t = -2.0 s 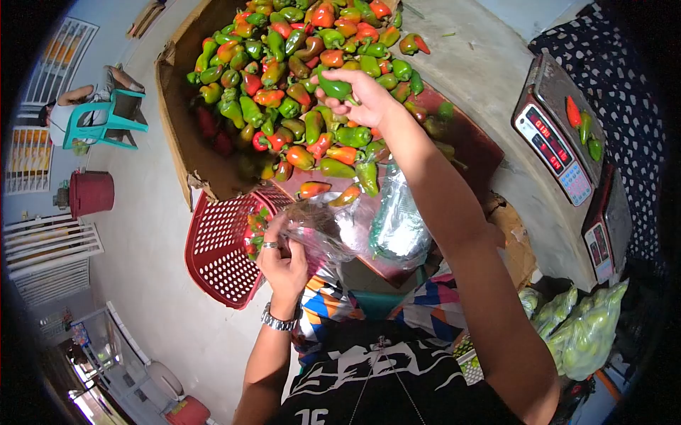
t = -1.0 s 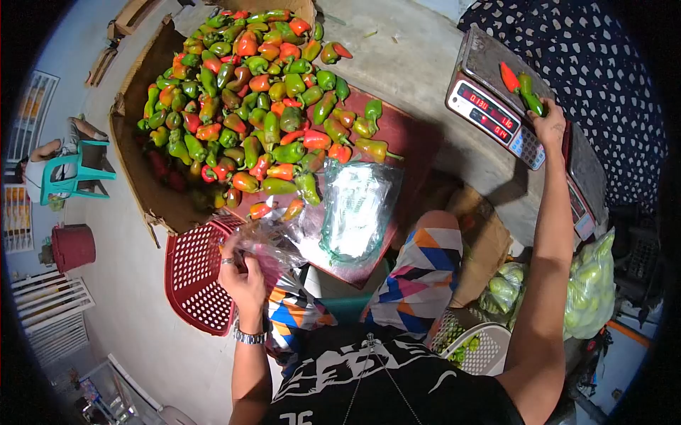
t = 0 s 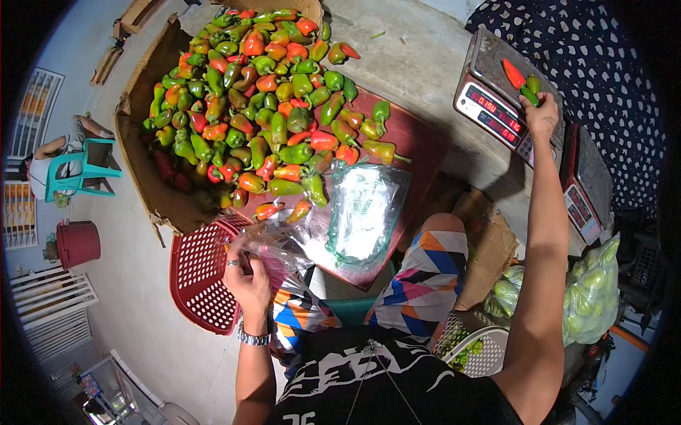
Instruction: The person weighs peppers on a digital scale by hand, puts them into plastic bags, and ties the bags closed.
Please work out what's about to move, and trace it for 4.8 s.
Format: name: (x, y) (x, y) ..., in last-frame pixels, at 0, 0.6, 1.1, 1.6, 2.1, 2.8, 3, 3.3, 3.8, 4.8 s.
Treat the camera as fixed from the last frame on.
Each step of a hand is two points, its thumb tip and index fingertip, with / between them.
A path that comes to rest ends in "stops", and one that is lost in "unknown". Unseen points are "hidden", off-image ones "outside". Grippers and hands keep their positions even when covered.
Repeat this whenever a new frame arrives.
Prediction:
glossy green pepper: (529, 97) (531, 100) (531, 100) (530, 97) (531, 100) (530, 94) (529, 98) (532, 118) (258, 105) (273, 114)
right hand: (522, 96)/(539, 95) (545, 125)/(561, 130) (544, 122)/(559, 125) (525, 99)/(543, 99) (525, 103)/(542, 107) (527, 101)/(537, 106) (532, 111)/(539, 112) (539, 132)/(544, 132) (269, 104)/(271, 97) (231, 151)/(238, 133)

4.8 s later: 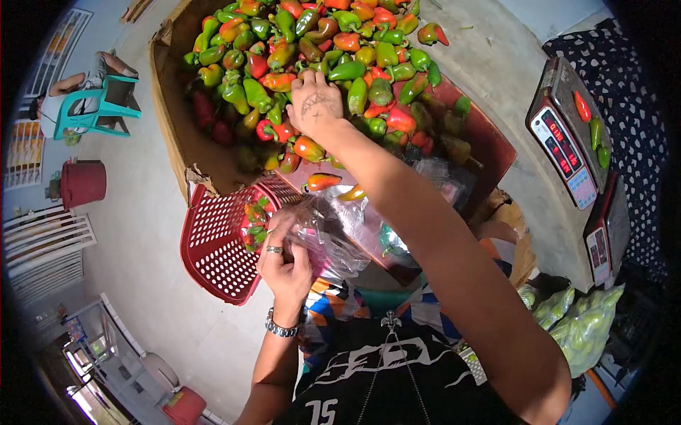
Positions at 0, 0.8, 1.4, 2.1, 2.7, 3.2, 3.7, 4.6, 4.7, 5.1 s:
plump green pepper: hidden (444, 146) (579, 146) (594, 138) (604, 149) (604, 149) (591, 133) (594, 134) (595, 134) (609, 155)
long green pepper: (596, 133) (596, 133) (596, 133) (596, 133) (596, 133) (596, 133) (597, 129) (599, 126) (599, 127) (616, 167)
small green pepper: (603, 156) (603, 156) (603, 156) (603, 156) (603, 156) (603, 156) hidden hidden hidden (605, 184)
clear plastic bag: (325, 239) (337, 239) (344, 230) (339, 236) (333, 235) (334, 229) (337, 229) (341, 221) (341, 221) (332, 210)
left hand: (291, 241)/(289, 220) (299, 239)/(299, 219) (309, 236)/(309, 217) (309, 236)/(309, 217) (302, 238)/(302, 219) (304, 239)/(299, 214) (306, 238)/(303, 211) (306, 237)/(306, 212) (307, 236)/(306, 212) (274, 233)/(259, 195)
right hand: (292, 107)/(303, 88) (439, 109)/(414, 127) (580, 142)/(570, 136) (591, 141)/(607, 141) (429, 235)/(439, 215) (457, 214)/(472, 197) (586, 142)/(603, 119) (587, 138)/(594, 124) (587, 139)/(595, 126) (624, 169)/(611, 147)

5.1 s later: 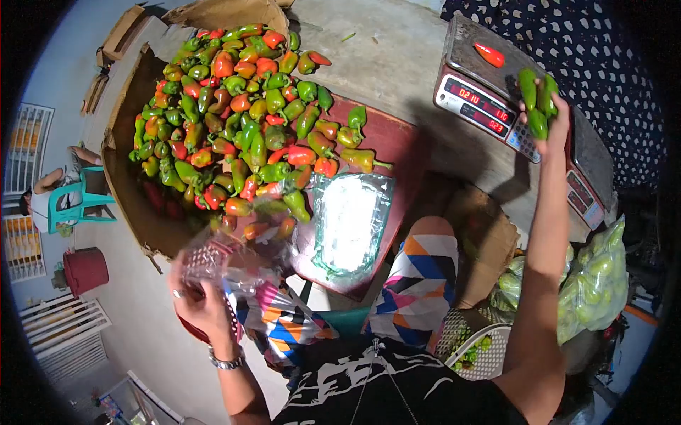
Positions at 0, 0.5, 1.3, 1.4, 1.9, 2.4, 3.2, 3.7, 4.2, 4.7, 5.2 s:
plump green pepper: (528, 88) (359, 265) (319, 312) (324, 303) (313, 270) hidden hidden hidden hidden hidden hidden
long green pepper: (547, 97) (415, 267) hidden hidden hidden hidden hidden hidden hidden hidden hidden
small green pepper: (537, 123) (382, 317) hidden hidden hidden hidden hidden hidden hidden hidden hidden
red pepper: (490, 54) (490, 54) (490, 54) (490, 54) (490, 54) (490, 54) (490, 54) (490, 54) (487, 51) (340, 248) hidden
clear plastic bag: (243, 253) (290, 211) (269, 249) (269, 253) (317, 253) (286, 218) (282, 222) (310, 218) (295, 206) (319, 215) (303, 225)
left hand: (203, 279)/(184, 255) (257, 228)/(241, 174) (294, 284)/(308, 242) (301, 287)/(316, 247) (288, 273)/(302, 226) (246, 232)/(248, 182) (235, 245)/(243, 191) (261, 245)/(269, 184) (250, 240)/(257, 177) (285, 269)/(291, 190) (323, 279)/(329, 219)
right hand: (556, 94)/(532, 79) (464, 239)/(385, 232) (307, 267)/(300, 250) (316, 267)/(305, 259) (314, 256)/(321, 240) (365, 195)/(369, 185) (364, 205)/(342, 200) (442, 93)/(430, 83) (487, 58)/(483, 41) (334, 279)/(317, 245) (303, 228)/(307, 207)

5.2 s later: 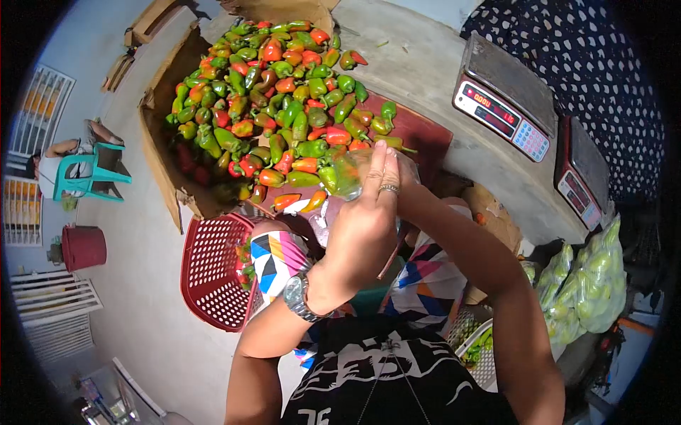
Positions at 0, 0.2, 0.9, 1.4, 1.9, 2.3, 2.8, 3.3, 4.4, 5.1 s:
red pepper: hidden hidden hidden hidden (347, 199) (345, 207) (344, 188) (329, 183) stops
clear plastic bag: (356, 173) (352, 179) (365, 173) (367, 170) (342, 173) (354, 194) (364, 203) (336, 208) (338, 195) (340, 198)
left hand: (376, 214)/(391, 154) (370, 210)/(380, 151) (352, 203)/(346, 141) (344, 192)/(338, 123) (306, 178)/(302, 140) (348, 207)/(341, 180) (358, 200)/(352, 181) (339, 188)/(333, 175) (349, 202)/(341, 169) (343, 202)/(340, 176)
right hand: (349, 183)/(351, 169) (344, 191)/(350, 180) (335, 188)/(339, 171) (369, 219)/(379, 154) (342, 165)/(338, 157) (351, 199)/(344, 172) (358, 216)/(349, 170) (353, 218)/(350, 174) (345, 208)/(355, 167) (348, 200)/(351, 176)

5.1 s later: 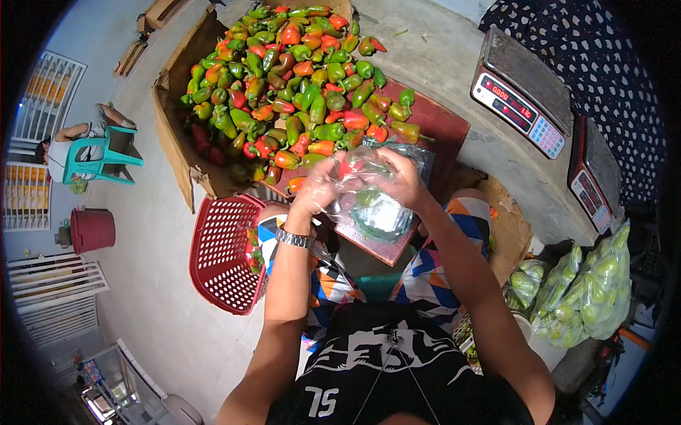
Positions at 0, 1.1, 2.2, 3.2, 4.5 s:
red pepper: (345, 169) (361, 174) (337, 223) (345, 223) (444, 239)
clear plastic bag: (356, 181) (376, 150) (359, 208) (345, 210) (427, 220)
left hand: (360, 185)/(357, 159) (390, 121)/(391, 103) (363, 163)/(368, 175) (345, 201)/(344, 206) (400, 179)/(403, 177)
right hand: (365, 183)/(369, 160) (367, 114)/(354, 100) (340, 173)/(343, 140) (364, 156)/(387, 182) (368, 216)/(354, 232)

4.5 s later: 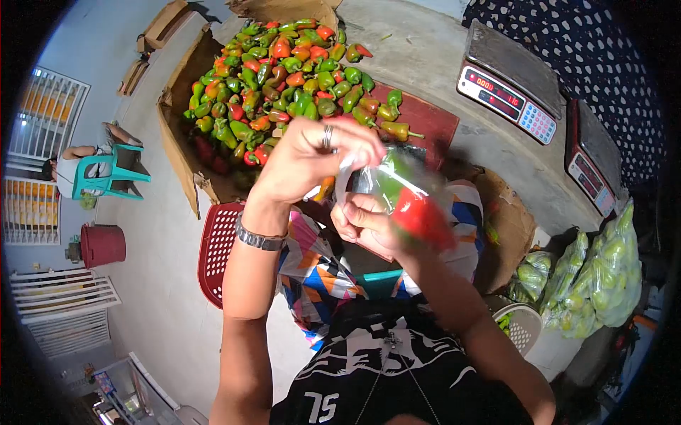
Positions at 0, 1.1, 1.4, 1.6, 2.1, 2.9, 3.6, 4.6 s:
red pepper: (422, 219) (348, 228) (414, 236) (368, 256) (333, 225) (368, 231) (357, 262) (362, 220)
clear plastic bag: (404, 202) (335, 218) (416, 215) (389, 232) (359, 228) (360, 227) (354, 256) (361, 219)
left hand: (368, 161)/(373, 161) (366, 165)/(369, 162) (373, 186)/(373, 182) (334, 208)/(338, 205) (338, 204)/(341, 197) (352, 212)/(353, 207) (353, 238)/(353, 234) (352, 206)/(353, 198)
right hand: (351, 204)/(340, 221) (374, 172)/(365, 184) (369, 198)/(351, 217) (365, 192)/(353, 211) (362, 191)/(358, 195) (363, 212)/(364, 206) (374, 252)/(351, 230) (365, 199)/(363, 211)

